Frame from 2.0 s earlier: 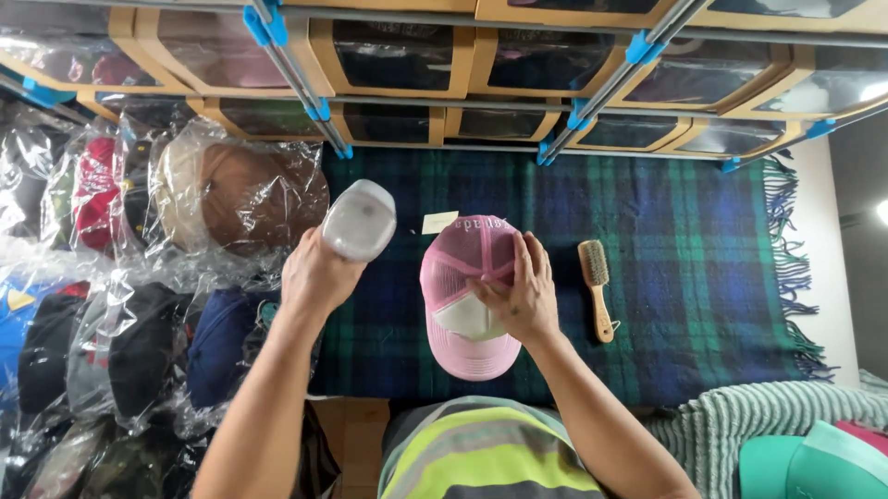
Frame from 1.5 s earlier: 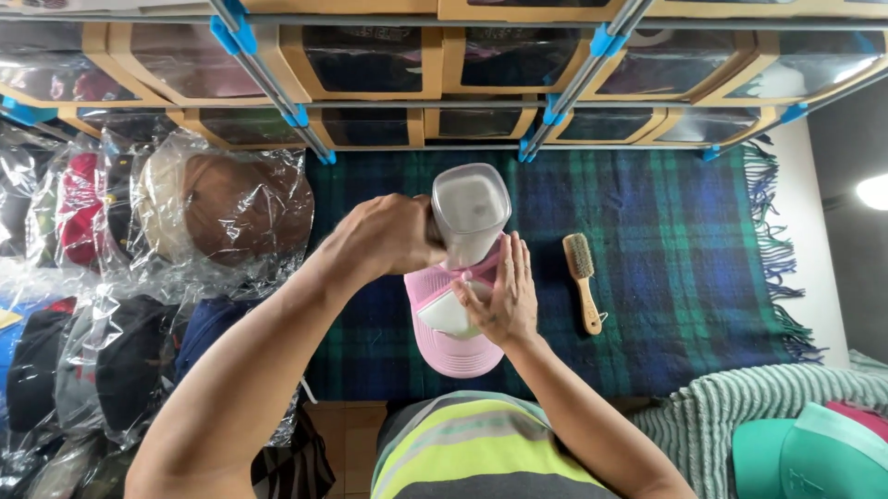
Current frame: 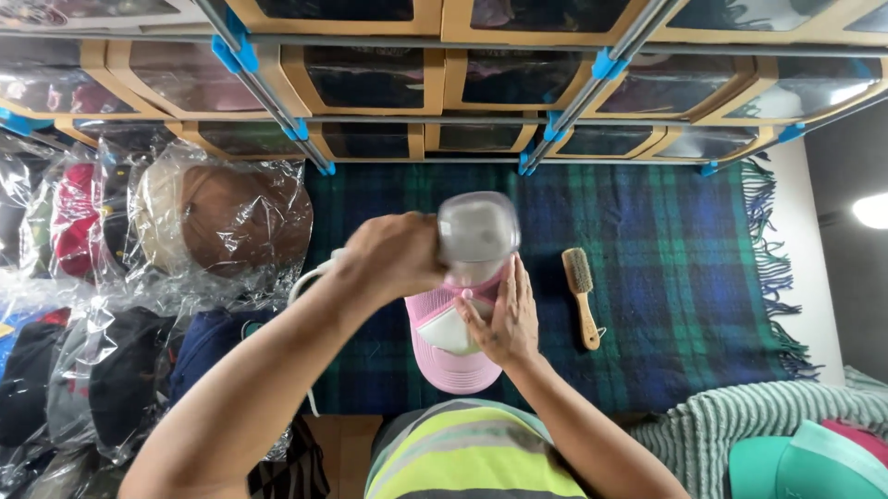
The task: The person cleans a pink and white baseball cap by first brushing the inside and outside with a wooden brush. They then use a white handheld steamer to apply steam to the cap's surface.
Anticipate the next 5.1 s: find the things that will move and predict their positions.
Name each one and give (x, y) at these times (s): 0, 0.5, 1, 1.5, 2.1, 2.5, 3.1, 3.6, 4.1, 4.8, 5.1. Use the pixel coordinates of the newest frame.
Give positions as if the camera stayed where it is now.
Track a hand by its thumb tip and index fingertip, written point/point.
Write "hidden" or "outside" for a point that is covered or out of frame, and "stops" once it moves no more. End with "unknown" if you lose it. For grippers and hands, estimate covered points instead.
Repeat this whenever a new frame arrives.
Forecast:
white handheld steamer: (476, 238) (440, 178) (475, 186) (368, 212) (466, 208) (393, 284) (358, 320) (357, 322) (431, 273) (364, 273) (362, 259)
left hand: (444, 272)/(428, 252) (425, 212)/(411, 205) (452, 216)/(438, 204) (368, 247)/(346, 240) (433, 242)/(416, 222) (398, 314)/(370, 300) (373, 338)/(367, 345) (373, 339)/(368, 348) (411, 320)/(392, 288) (362, 302)/(361, 291) (363, 288)/(361, 285)
right hand: (454, 307)/(511, 260) (459, 307)/(512, 259) (467, 296)/(497, 258) (477, 247)/(479, 227) (500, 243)/(489, 242) (491, 237)/(484, 239) (487, 233)/(487, 238) stops

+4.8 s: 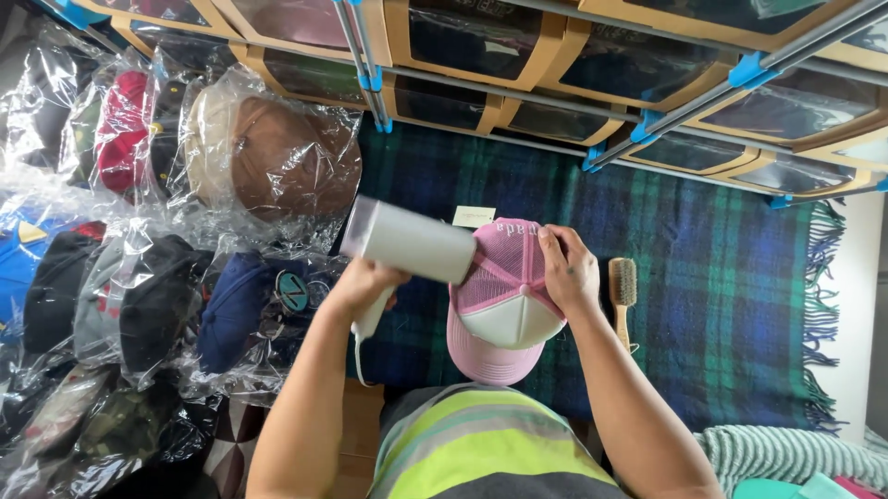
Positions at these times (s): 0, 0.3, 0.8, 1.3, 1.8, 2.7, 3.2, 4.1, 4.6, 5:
white handheld steamer: (411, 243) (410, 227) (465, 174) (557, 220) (547, 225) (396, 269) (415, 225) (603, 302) (602, 240) (597, 273)
left hand: (405, 273)/(403, 260) (407, 257)/(402, 253) (447, 204)/(432, 197) (514, 253)/(498, 218) (510, 261)/(490, 217) (400, 295)/(395, 289) (417, 261)/(408, 249) (559, 359)/(546, 322) (492, 271)/(467, 238) (496, 265)/(473, 231)
right hand: (545, 227)/(545, 228) (544, 229)/(544, 229) (546, 229)/(541, 233) (567, 241)/(547, 248) (573, 230)/(545, 241) (570, 224)/(541, 227) (570, 222)/(543, 228) (574, 362)/(583, 363) (598, 289)/(617, 284) (600, 318)/(612, 298)

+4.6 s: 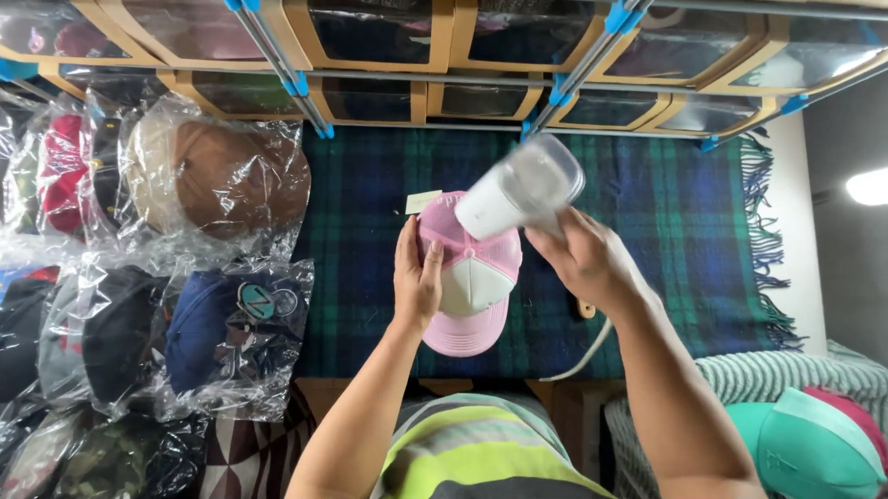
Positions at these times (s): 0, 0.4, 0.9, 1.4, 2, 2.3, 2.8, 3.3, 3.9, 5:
white handheld steamer: (519, 189) (523, 221) (536, 172) (562, 212) (499, 140) (546, 206) (551, 239) (547, 223) (570, 265) (568, 246)
left hand: (438, 244)/(413, 219) (441, 238)/(417, 212) (439, 233)/(422, 206) stops
right hand: (523, 233)/(543, 228) (531, 260)/(543, 243) (562, 178)/(565, 204) (578, 243)/(575, 259) (528, 150)/(535, 167) (574, 209)/(573, 235) (563, 284)/(564, 297) (556, 270)/(566, 265) (588, 286)/(571, 309) (586, 266)/(572, 283)

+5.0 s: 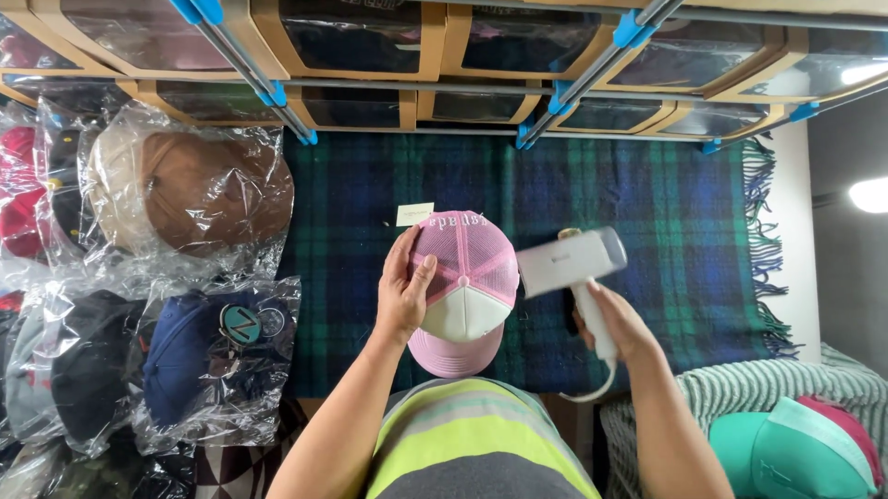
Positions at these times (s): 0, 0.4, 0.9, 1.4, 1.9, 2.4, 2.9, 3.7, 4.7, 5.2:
white handheld steamer: (570, 262) (532, 256) (570, 231) (531, 326) (537, 351) (526, 335) (535, 325) (532, 344) (443, 391) (414, 383)
left hand: (436, 259)/(420, 228) (438, 259)/(422, 227) (438, 258)/(422, 227) (450, 242)/(438, 209) (449, 239)/(440, 209) (450, 241)/(442, 211) (450, 242)/(438, 211) (403, 300)/(412, 304) (400, 329)/(421, 331) (376, 333)/(416, 330)
right hand: (589, 284)/(574, 300) (548, 297)/(553, 286) (590, 251)/(583, 262) (535, 369)/(538, 368) (534, 392)/(544, 397) (525, 386)/(541, 384) (534, 375)/(549, 379) (552, 387)/(562, 374) (460, 433)/(474, 389) (441, 418)/(455, 382)

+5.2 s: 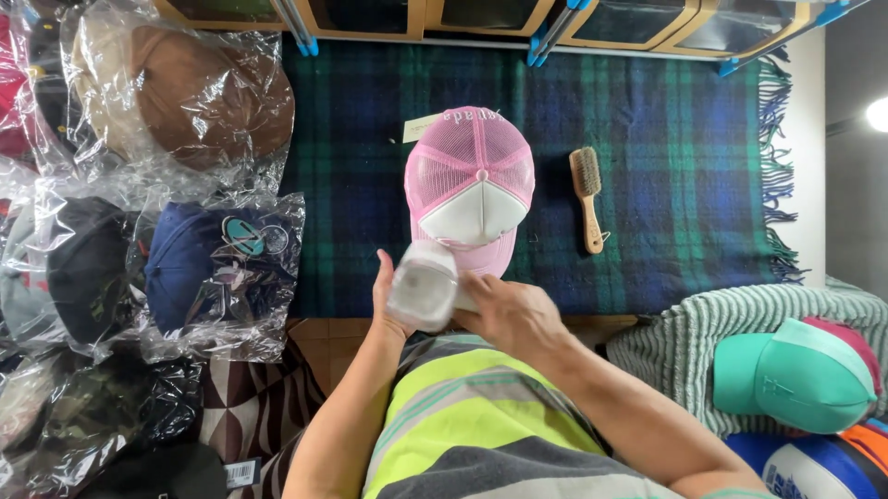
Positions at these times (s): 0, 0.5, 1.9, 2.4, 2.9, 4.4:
white handheld steamer: (425, 284) (570, 251) (355, 255) (448, 239) (470, 238) (468, 230)
left hand: (381, 254)/(421, 253) (414, 254)/(422, 256) (418, 288)/(411, 278) (442, 287)/(427, 258) (443, 284)/(430, 256) (438, 280)/(428, 244)
right hand: (452, 318)/(467, 284) (594, 273)/(601, 252) (463, 229)/(455, 213) (427, 133)/(421, 118) (432, 129)/(422, 117) (434, 119)/(427, 112)

